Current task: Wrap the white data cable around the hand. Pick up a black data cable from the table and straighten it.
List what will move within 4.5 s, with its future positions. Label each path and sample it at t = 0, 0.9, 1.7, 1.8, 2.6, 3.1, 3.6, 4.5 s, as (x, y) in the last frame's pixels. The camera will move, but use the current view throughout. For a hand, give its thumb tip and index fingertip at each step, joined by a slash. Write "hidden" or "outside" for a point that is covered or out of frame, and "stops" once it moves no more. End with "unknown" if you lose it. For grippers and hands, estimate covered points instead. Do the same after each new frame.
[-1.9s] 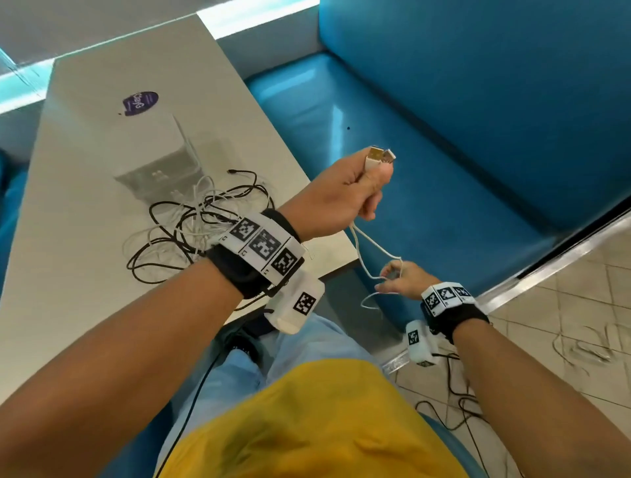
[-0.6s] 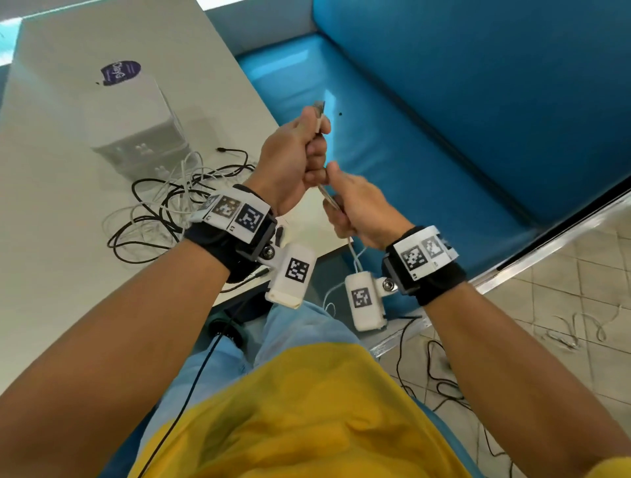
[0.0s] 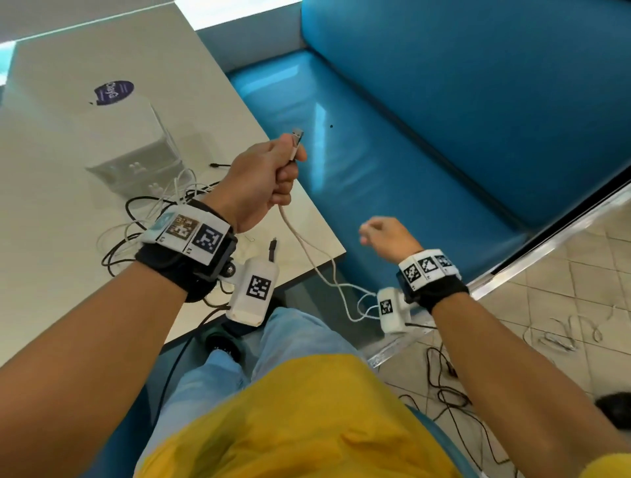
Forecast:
white data cable: (317, 264) (210, 281) (167, 307) (167, 304) (160, 301) (145, 310) (112, 311) (189, 328)
black data cable: hidden hidden (173, 256) (170, 253) (134, 218) (105, 217) (98, 212) (129, 163)
tangle of black and white cables: (163, 215) (163, 215) (163, 215) (163, 215) (179, 249) (169, 247) (169, 234) (156, 214)
left hand: (287, 135)/(301, 159) (126, 177)/(146, 185) (68, 216)/(82, 219) (68, 213)/(82, 217) (77, 189)/(85, 199) (53, 187)/(62, 193) outside (144, 187)/(135, 202)
right hand: (361, 230)/(361, 242) (138, 162)/(141, 181) (179, 264)/(197, 251) (183, 262)/(199, 252) (161, 241)/(149, 219) (127, 216)/(116, 192) (161, 215)/(167, 224) (112, 153)/(93, 152)

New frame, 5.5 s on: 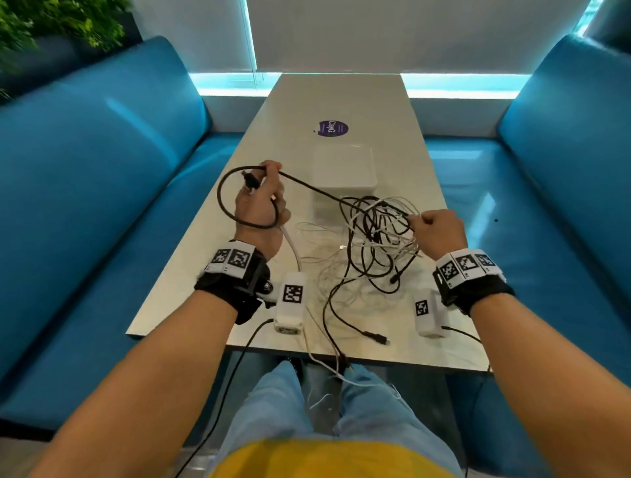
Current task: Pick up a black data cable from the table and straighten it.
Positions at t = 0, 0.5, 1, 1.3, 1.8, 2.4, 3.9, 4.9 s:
white data cable: (311, 330) (316, 346) (327, 362) (324, 352) (318, 341) (331, 336) (329, 355) (329, 354)
black data cable: (296, 181) (303, 184) (340, 186) (286, 187) (273, 189) (281, 154) (326, 201) (340, 211)
tangle of black and white cables: (375, 237) (349, 252) (350, 255) (348, 250) (364, 238) (361, 249) (355, 264) (364, 264)
left hand: (275, 166)/(281, 168) (351, 201)/(362, 174) (356, 208)/(353, 231) (325, 196)/(344, 209) (272, 176)/(293, 182) (319, 155)/(344, 160) (342, 222)/(348, 229) (348, 228)/(349, 234)
right hand: (411, 215)/(420, 238) (341, 204)/(339, 214) (353, 207)/(355, 187) (352, 214)/(355, 217) (395, 221)/(397, 226) (344, 200)/(344, 196) (369, 222)/(368, 222) (380, 216)/(376, 200)

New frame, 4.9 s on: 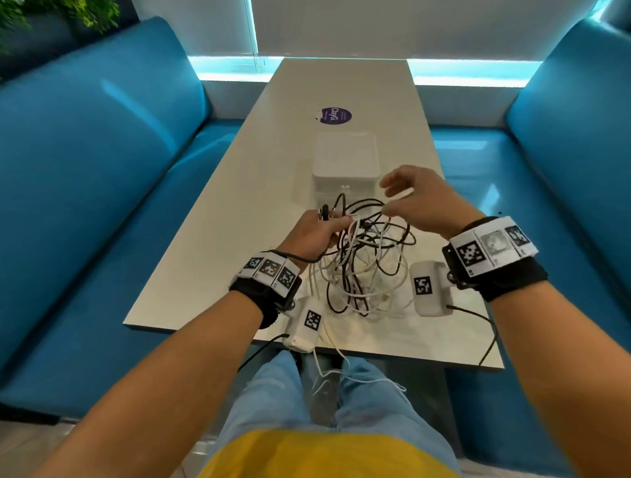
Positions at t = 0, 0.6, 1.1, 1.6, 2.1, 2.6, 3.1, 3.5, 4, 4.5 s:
black data cable: (341, 202) (360, 187) (359, 178) (361, 190) (375, 180) (359, 178) (348, 193) (346, 197) (356, 200) (360, 190)
tangle of black and white cables: (365, 256) (364, 247) (364, 247) (354, 247) (360, 233) (363, 244) (357, 252) (360, 246) (365, 265) (365, 252)
left hand: (349, 220)/(350, 226) (364, 210)/(368, 223) (353, 206)/(357, 213) (348, 206)/(349, 215) (331, 210)/(333, 220) (354, 211)/(349, 224) (344, 210)/(350, 226) (340, 213)/(334, 230) (349, 217)/(345, 231) (364, 216)/(371, 217)
right hand: (382, 208)/(378, 191) (400, 171)/(393, 163) (371, 164)/(370, 165) (386, 175)/(385, 178) (416, 157)/(416, 160) (376, 158)/(381, 158) (368, 242)/(363, 239) (404, 203)/(390, 202) (366, 212)/(365, 213) (376, 180)/(368, 153)

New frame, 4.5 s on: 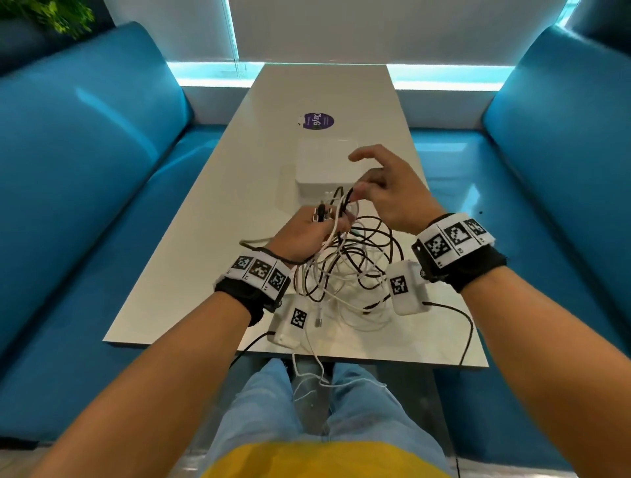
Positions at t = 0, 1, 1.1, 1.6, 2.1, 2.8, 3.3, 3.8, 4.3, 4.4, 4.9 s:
white data cable: (314, 353) (315, 352) (315, 352) (314, 352) (311, 352) (308, 358) (300, 328) (312, 336) (325, 356) (326, 355) (320, 335)
black data cable: (343, 197) (342, 202) (341, 195) (335, 191) (332, 211) (316, 196) (309, 197) (359, 169) (370, 145) (374, 154) (331, 182)
tangle of black and white cables: (350, 258) (350, 268) (348, 263) (338, 256) (339, 273) (334, 267) (328, 267) (335, 252) (355, 266) (353, 265) (357, 279)
left hand: (347, 223)/(354, 224) (345, 221)/(348, 229) (349, 220)/(349, 231) (331, 205)/(338, 213) (331, 223)/(334, 233) (329, 212)/(328, 221) (289, 164)/(293, 168) (324, 185)/(336, 188) (364, 213)/(361, 222) (358, 207)/(356, 218) (303, 138)/(315, 151)
right hand: (358, 187)/(349, 161) (347, 198)/(352, 202) (348, 187)/(352, 193) (397, 188)/(401, 193) (345, 211)/(340, 220) (364, 213)/(364, 198) (373, 243)/(362, 245) (343, 180)/(339, 188) (372, 144)/(367, 135) (351, 188)/(355, 165) (360, 244)/(358, 236)

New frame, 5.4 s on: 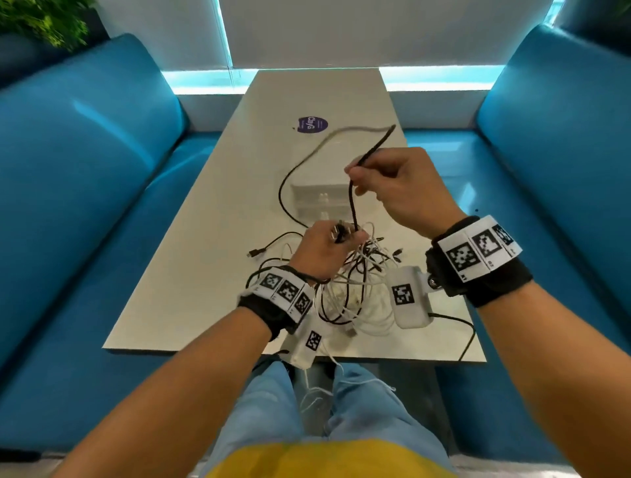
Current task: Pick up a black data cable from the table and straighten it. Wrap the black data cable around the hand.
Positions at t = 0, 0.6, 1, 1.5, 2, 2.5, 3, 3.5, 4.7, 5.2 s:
white data cable: (320, 370) (288, 322) (327, 340) (414, 393) (428, 398) (411, 367) (345, 343) (315, 349) (448, 370) (475, 385)
black data cable: (340, 138) (304, 179) (372, 218) (391, 289) (408, 290) (436, 319) (339, 299) (321, 276) (456, 337) (471, 371)
tangle of black and white cables: (353, 281) (362, 274) (362, 274) (362, 274) (362, 274) (362, 274) (379, 295) (361, 286) (374, 278) (374, 278)
left hand: (368, 229)/(360, 243) (273, 168)/(286, 175) (390, 217)/(395, 235) (524, 376)/(499, 393) (505, 381)/(500, 407) (484, 273)/(495, 286) (361, 226)/(370, 239) (328, 251)/(325, 249) (515, 264)/(524, 287) (559, 282)/(568, 309)
right hand: (352, 167)/(346, 169) (374, 235)/(373, 215) (386, 195)/(375, 207) (503, 352)/(482, 326) (511, 322)/(480, 337) (541, 406)/(536, 407) (371, 281)/(373, 272) (372, 269)/(375, 253) (513, 369)/(528, 379) (492, 374)/(489, 340)

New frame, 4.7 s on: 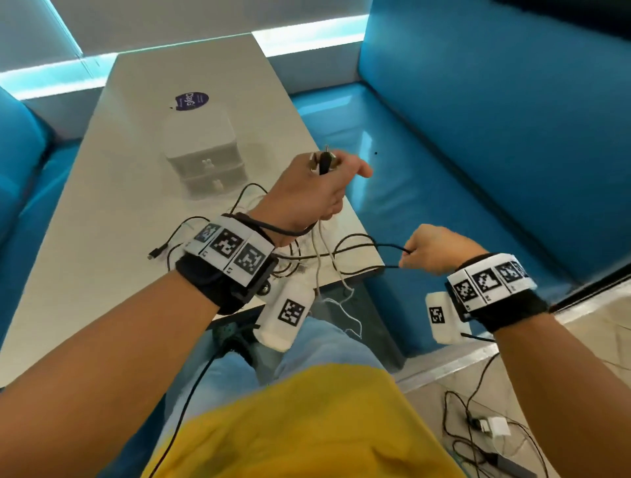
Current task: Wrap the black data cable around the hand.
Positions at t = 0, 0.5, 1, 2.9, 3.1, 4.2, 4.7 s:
white data cable: (330, 271) (354, 275) (354, 276) (322, 296) (323, 307) (341, 261) (344, 255)
black data cable: (345, 248) (349, 265) (344, 277) (305, 230) (338, 225) (356, 240) (361, 237)
left hand: (355, 161)/(366, 178) (393, 167)/(403, 186) (397, 169)/(404, 190) (355, 233)/(355, 240) (356, 231)/(347, 249) (326, 169)/(344, 169) (351, 165)/(356, 171)
right hand: (403, 263)/(415, 266) (388, 273)/(384, 248) (404, 260)/(395, 260) (315, 204)/(298, 187) (351, 183)/(332, 171) (338, 199)/(336, 207) (345, 156)/(334, 141)

